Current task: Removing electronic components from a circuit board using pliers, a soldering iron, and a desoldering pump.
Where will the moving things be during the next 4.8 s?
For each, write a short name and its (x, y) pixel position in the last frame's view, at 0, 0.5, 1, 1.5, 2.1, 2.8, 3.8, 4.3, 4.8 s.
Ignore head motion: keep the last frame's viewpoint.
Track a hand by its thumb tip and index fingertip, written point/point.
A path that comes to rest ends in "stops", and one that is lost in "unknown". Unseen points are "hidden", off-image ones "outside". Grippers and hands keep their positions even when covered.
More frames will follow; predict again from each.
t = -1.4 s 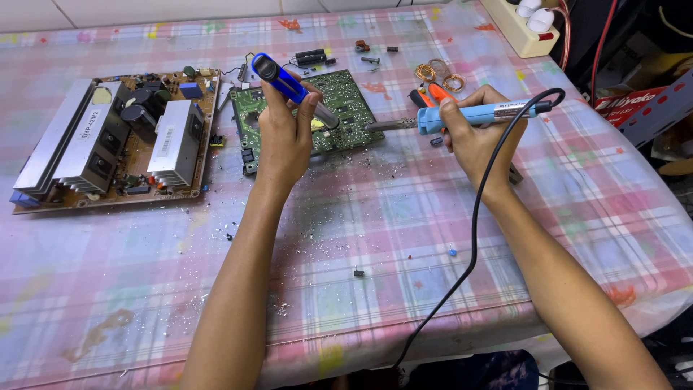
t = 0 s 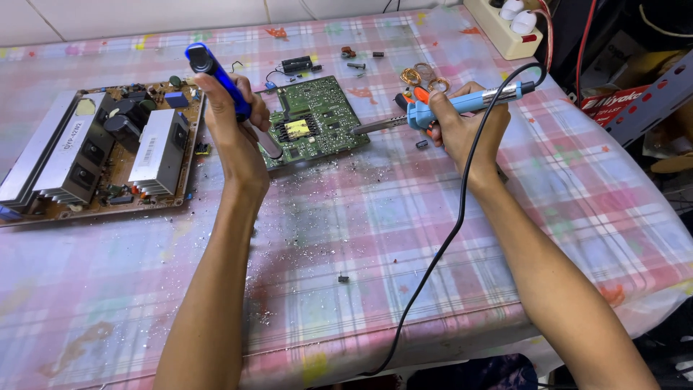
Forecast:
blue desoldering pump: (235, 100) (234, 109) (257, 94) (299, 105) (309, 103) (304, 100) (300, 104) (301, 102) (308, 102)
light blue soldering iron: (446, 108) (446, 109) (446, 106) (443, 109) (445, 111) (442, 112) (433, 141) (435, 136) (435, 130)
left hand: (202, 86)/(248, 102) (197, 76)/(244, 111) (251, 91)/(236, 84) (326, 111)/(311, 93) (333, 113)/(321, 97) (328, 110)/(317, 98) (320, 107)/(304, 89) (321, 108)/(304, 88) (328, 109)/(314, 93)
right hand: (433, 89)/(449, 112) (431, 89)/(442, 106) (432, 92)/(437, 102) (431, 94)/(439, 104) (438, 93)/(446, 103) (430, 96)/(445, 112) (410, 123)/(429, 138) (412, 123)/(432, 132) (417, 111)/(432, 127)

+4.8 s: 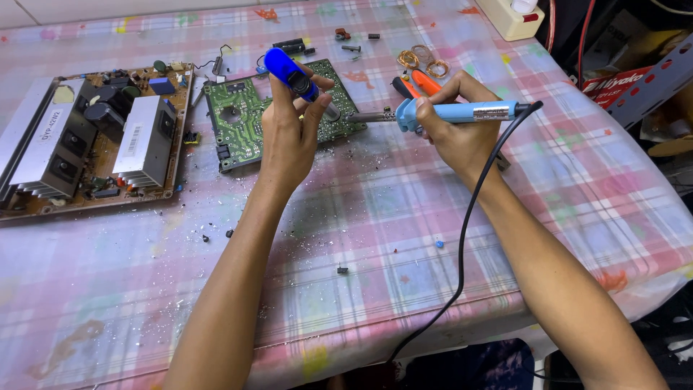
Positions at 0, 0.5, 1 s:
right hand: (418, 93)/(434, 111) (434, 88)/(451, 104) (440, 88)/(455, 102)

